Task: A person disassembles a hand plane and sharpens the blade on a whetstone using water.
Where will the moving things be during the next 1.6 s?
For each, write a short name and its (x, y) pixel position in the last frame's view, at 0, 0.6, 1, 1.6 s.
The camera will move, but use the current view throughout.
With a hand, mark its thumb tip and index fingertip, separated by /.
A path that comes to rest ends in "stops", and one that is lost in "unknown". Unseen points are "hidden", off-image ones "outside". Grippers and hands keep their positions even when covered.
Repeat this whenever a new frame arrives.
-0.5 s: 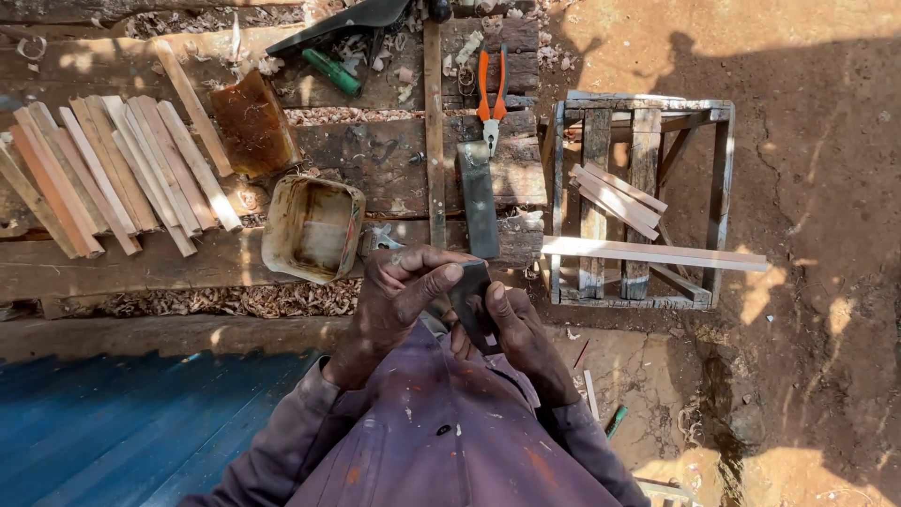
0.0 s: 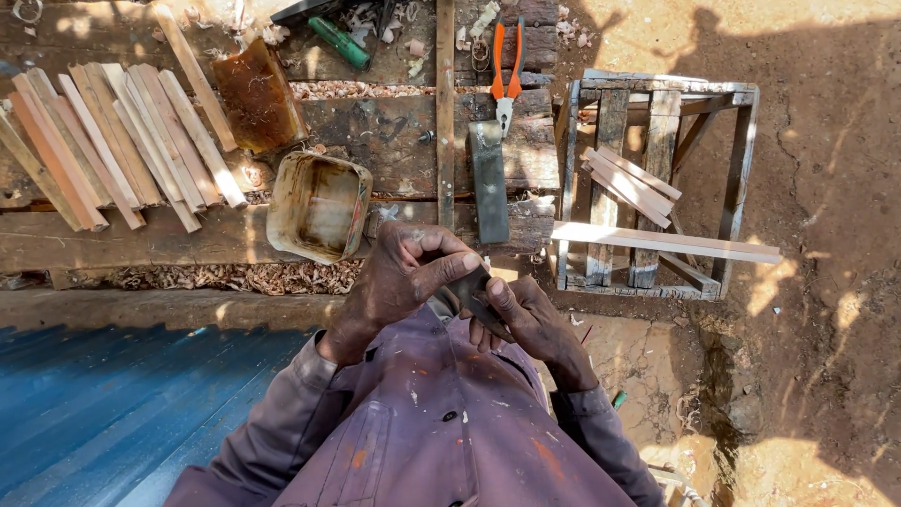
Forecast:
flat steel plane blade: (479, 296) (508, 223) (501, 211) (504, 211)
left hand: (477, 250)/(481, 257) (453, 225)/(461, 212) (468, 260)/(490, 216) (478, 272)/(494, 219)
right hand: (487, 277)/(473, 343) (503, 240)/(521, 211) (500, 236)/(510, 205) (498, 243)/(508, 213)

